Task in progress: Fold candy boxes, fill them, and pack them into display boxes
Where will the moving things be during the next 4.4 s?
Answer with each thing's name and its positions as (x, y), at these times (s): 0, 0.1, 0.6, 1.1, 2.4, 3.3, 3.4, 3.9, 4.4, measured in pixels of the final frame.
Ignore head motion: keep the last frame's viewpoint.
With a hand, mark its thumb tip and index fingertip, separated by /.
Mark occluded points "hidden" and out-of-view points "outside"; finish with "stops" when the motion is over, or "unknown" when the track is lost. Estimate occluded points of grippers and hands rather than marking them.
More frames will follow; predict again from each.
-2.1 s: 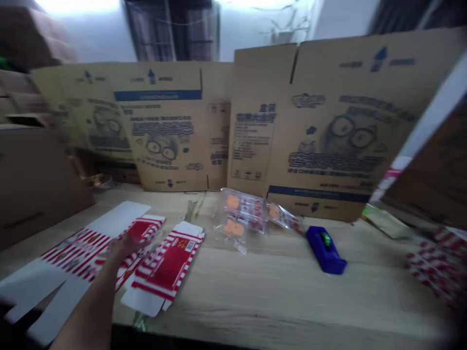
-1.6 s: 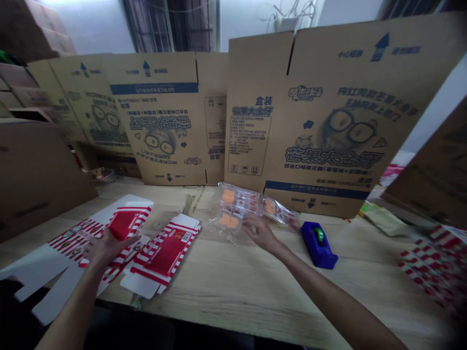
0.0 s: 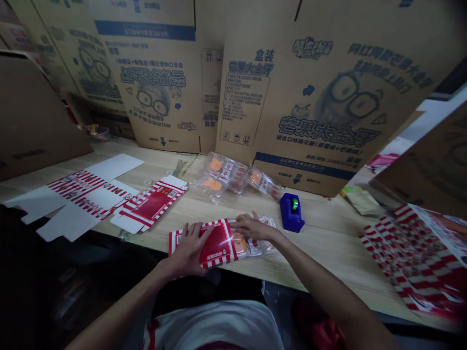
red and white striped candy box: (204, 245) (207, 246) (213, 241) (226, 274) (222, 284) (229, 279) (235, 276) (236, 280) (234, 285)
left hand: (205, 269)/(213, 228) (204, 271)/(213, 229) (217, 261)/(217, 225) (215, 253)/(209, 229) (214, 249)/(216, 247) (216, 244)/(216, 248) (218, 243)/(217, 243) (222, 245)/(218, 249) (226, 245)/(223, 248)
right hand: (237, 231)/(228, 229) (239, 226)/(231, 223) (242, 241)/(246, 228) (245, 248)/(251, 234) (236, 251)/(237, 249) (275, 227)/(276, 221) (304, 217)/(303, 217) (301, 216)/(297, 219) (298, 229)/(299, 235)

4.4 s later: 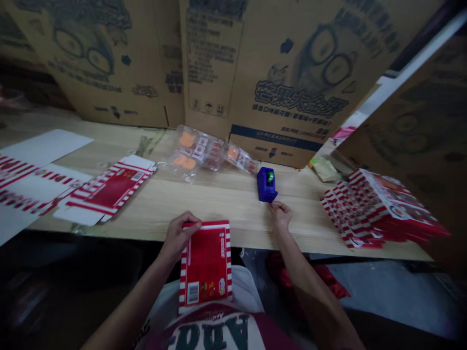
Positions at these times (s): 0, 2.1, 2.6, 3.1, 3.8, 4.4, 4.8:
red and white striped candy box: (207, 264) hidden hidden hidden (360, 184) stops
red and white striped candy box: (113, 189) (113, 189) (111, 187) (132, 198) (195, 226) (195, 229) (201, 223)
left hand: (200, 226)/(197, 229) (163, 203)/(157, 196) (136, 197)/(111, 176) (153, 216)/(125, 172) (194, 227)/(187, 213) (181, 217)/(183, 218) (184, 226)/(189, 221)

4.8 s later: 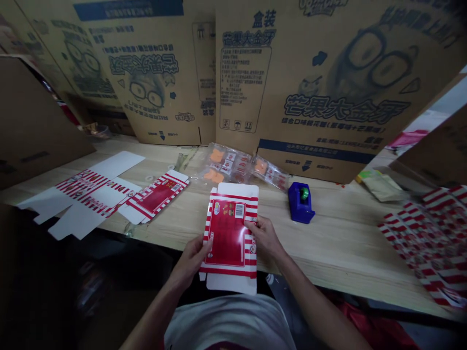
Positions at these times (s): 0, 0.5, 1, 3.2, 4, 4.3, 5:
red and white striped candy box: (231, 238) (232, 272) (233, 274) (212, 262) (212, 284) (227, 291) (224, 236)
left hand: (214, 238)/(218, 234) (217, 240)/(216, 223) (220, 228)/(219, 221) (220, 218)/(218, 213) (240, 245)/(240, 243) (248, 258)/(250, 255) (209, 246)/(203, 220)
right hand: (244, 223)/(242, 224) (251, 233)/(251, 221) (248, 228)/(245, 225) (305, 219)/(306, 226) (240, 252)/(249, 247) (254, 270)/(241, 262) (267, 181)/(265, 167)

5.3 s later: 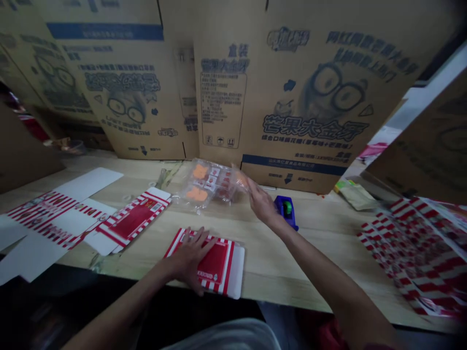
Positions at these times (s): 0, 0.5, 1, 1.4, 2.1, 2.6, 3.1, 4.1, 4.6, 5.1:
red and white striped candy box: (208, 262) (186, 279) (190, 279) (199, 280) (194, 271) (195, 265) (217, 313) (213, 334) stops
clear pack of orange and red candy: (250, 189) (248, 261) (254, 256) (254, 247) (241, 255) hidden hidden hidden hidden hidden
left hand: (200, 292)/(215, 239) (192, 306)/(196, 252) (206, 300)/(196, 251) (214, 300)/(200, 253) (212, 290)/(201, 245) (214, 280)/(197, 241) (205, 278)/(203, 251) (202, 276)/(201, 276) stops
right hand: (254, 197)/(247, 180) (249, 289)/(235, 257) (229, 234)/(226, 237) (232, 222)/(228, 225) (250, 228)/(246, 226) (228, 266)/(238, 250) (239, 267)/(242, 251) (229, 272)/(231, 272) (228, 269)/(233, 275) (228, 269)/(237, 274)

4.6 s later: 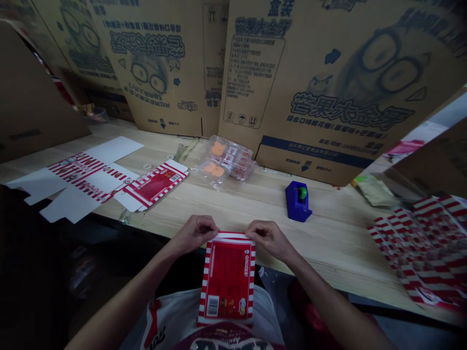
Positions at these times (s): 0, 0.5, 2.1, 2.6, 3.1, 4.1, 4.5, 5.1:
red and white striped candy box: (228, 278) (229, 279) (246, 269) (242, 274) (241, 283) (318, 196) outside (457, 203)
red and white striped candy box: (154, 186) (154, 186) (154, 186) (154, 186) (154, 186) (154, 186) (168, 187) (193, 189)
left hand: (220, 234)/(217, 236) (220, 235)/(217, 236) (231, 233)/(225, 235) (232, 233)/(226, 235) (243, 234)/(238, 240) unknown
right hand: (244, 233)/(247, 240) (244, 233)/(251, 239) (305, 202)/(303, 207) unknown

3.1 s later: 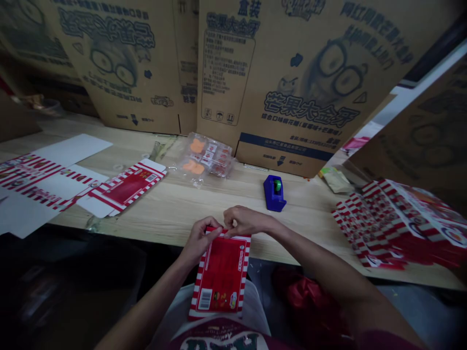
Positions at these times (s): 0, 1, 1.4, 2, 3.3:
red and white striped candy box: (221, 273) (288, 186) (463, 196) (383, 183) (383, 183)
red and white striped candy box: (128, 189) (128, 189) (144, 188) (170, 188) (210, 228)
right hand: (225, 236)/(233, 231) (363, 212)/(362, 200) outside (251, 216)/(253, 198) (233, 232)/(233, 213)

